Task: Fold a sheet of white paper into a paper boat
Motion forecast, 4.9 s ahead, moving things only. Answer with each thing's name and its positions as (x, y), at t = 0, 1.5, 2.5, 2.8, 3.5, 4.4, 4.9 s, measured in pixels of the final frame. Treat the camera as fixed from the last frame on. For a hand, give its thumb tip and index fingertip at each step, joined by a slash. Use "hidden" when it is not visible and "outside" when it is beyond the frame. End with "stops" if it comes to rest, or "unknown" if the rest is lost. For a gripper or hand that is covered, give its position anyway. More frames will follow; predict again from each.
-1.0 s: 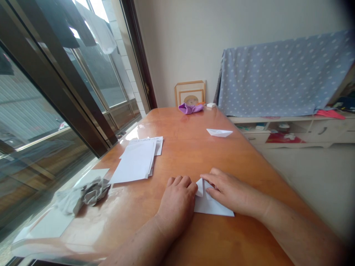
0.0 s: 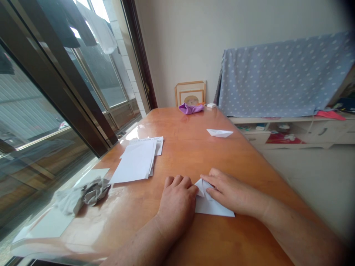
left hand: (194, 195)/(198, 196) (197, 200)/(199, 196) (196, 186)/(202, 183) (197, 189)/(203, 182) (183, 205)/(191, 195) (190, 194)/(196, 192) (191, 194)/(197, 195)
right hand: (209, 189)/(201, 184) (206, 186)/(204, 189) (202, 193)/(201, 188) stops

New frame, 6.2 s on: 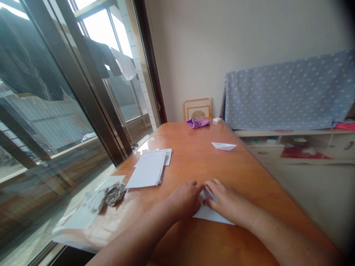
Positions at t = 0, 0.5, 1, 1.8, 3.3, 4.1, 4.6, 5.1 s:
white paper sheet folded to a point: (204, 207) (204, 208) (204, 208) (203, 209) (202, 196) (198, 193) (200, 194) (201, 196)
left hand: (197, 201)/(205, 192) (199, 200)/(204, 196) (184, 206)/(195, 202) (179, 208)/(185, 209) (203, 179)/(201, 182) (196, 170)/(193, 180) (200, 173)/(197, 182) (201, 173)/(199, 182)
right hand: (208, 201)/(208, 194) (207, 201)/(208, 199) (206, 201)/(204, 195) (207, 202)/(205, 194) (207, 183)/(213, 193) (209, 182)/(212, 196) (209, 182)/(215, 195) (213, 189)/(220, 201)

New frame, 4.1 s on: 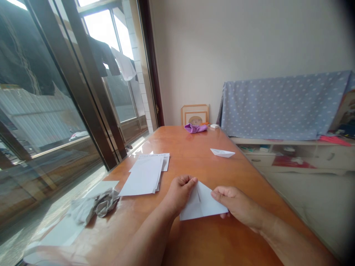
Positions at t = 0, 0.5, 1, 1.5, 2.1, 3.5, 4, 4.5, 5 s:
white paper sheet folded to a point: (200, 203) (203, 204) (204, 207) (207, 207) (216, 212) (210, 216) (215, 216) stops
left hand: (199, 179)/(195, 189) (203, 181)/(199, 191) (204, 182)/(201, 192) (205, 182)/(203, 193) (214, 193)/(208, 202) (197, 202)/(204, 201) (205, 215)/(213, 215) (204, 219)/(215, 212) (211, 236)/(216, 215)
right hand: (212, 192)/(216, 207) (213, 192)/(218, 206) (217, 199)/(223, 213) (214, 198)/(219, 208) (216, 187)/(216, 195) (219, 205)/(212, 208) (235, 235)/(216, 214) (236, 232)/(216, 215) (233, 223)/(223, 221)

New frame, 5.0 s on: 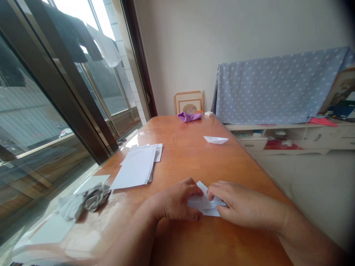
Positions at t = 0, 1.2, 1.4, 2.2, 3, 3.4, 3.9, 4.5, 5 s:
left hand: (201, 221)/(207, 200) (194, 196)/(200, 193) (192, 198)/(199, 192) (220, 249)/(229, 238) (205, 225)/(204, 205) (206, 224)/(206, 203) (206, 225)/(206, 208) stops
right hand: (223, 207)/(213, 206) (211, 194)/(215, 199) (213, 195)/(216, 199) (215, 195)/(216, 199) (213, 194)/(215, 198) (217, 195)/(216, 198) (214, 176)/(208, 171) (208, 218)/(205, 193) (210, 227)/(208, 205)

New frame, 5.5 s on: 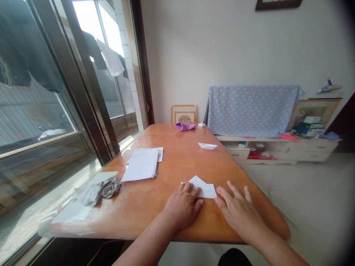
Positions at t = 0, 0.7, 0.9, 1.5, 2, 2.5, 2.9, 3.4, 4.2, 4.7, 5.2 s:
white paper sheet folded to a point: (200, 188) (199, 188) (197, 189) (196, 189) (197, 189) (197, 189) (199, 188) (203, 188) (209, 191) (205, 191) (203, 191)
left hand: (204, 202)/(202, 192) (203, 202)/(199, 194) (194, 201)/(192, 190) (186, 201)/(184, 189) (185, 192)/(182, 192) (184, 185)/(183, 184) (187, 189)/(188, 181) (200, 193)/(201, 188) (202, 191)/(211, 179) (194, 187)/(202, 181) (197, 197)/(201, 192)
right hand: (218, 199)/(217, 191) (208, 203)/(208, 188) (209, 204)/(209, 189) (209, 204)/(209, 190) (209, 204)/(209, 189) (211, 202)/(210, 188) (213, 202)/(211, 186) (216, 201)/(214, 183) (222, 197)/(222, 178) (221, 197)/(219, 182) (216, 190)/(215, 178)

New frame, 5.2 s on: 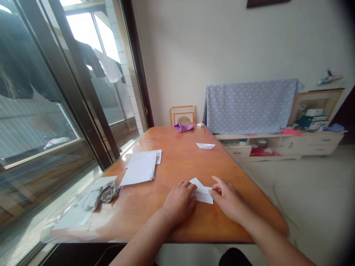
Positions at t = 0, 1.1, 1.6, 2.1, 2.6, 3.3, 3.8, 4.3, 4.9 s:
white paper sheet folded to a point: (200, 192) (194, 187) (195, 198) (194, 199) (194, 195) stops
left hand: (193, 198)/(198, 193) (188, 181)/(188, 180) (182, 197)/(182, 186) (183, 213)/(192, 199) (186, 201)/(186, 206) (177, 195)/(182, 190) (186, 212)/(194, 210) (186, 206)/(190, 207) (188, 207)/(192, 204)
right hand: (213, 191)/(212, 178) (205, 188)/(203, 179) (208, 193)/(202, 180) (203, 209)/(196, 193) (203, 207)/(198, 196) (204, 194)/(205, 197) (203, 194)/(205, 197) stops

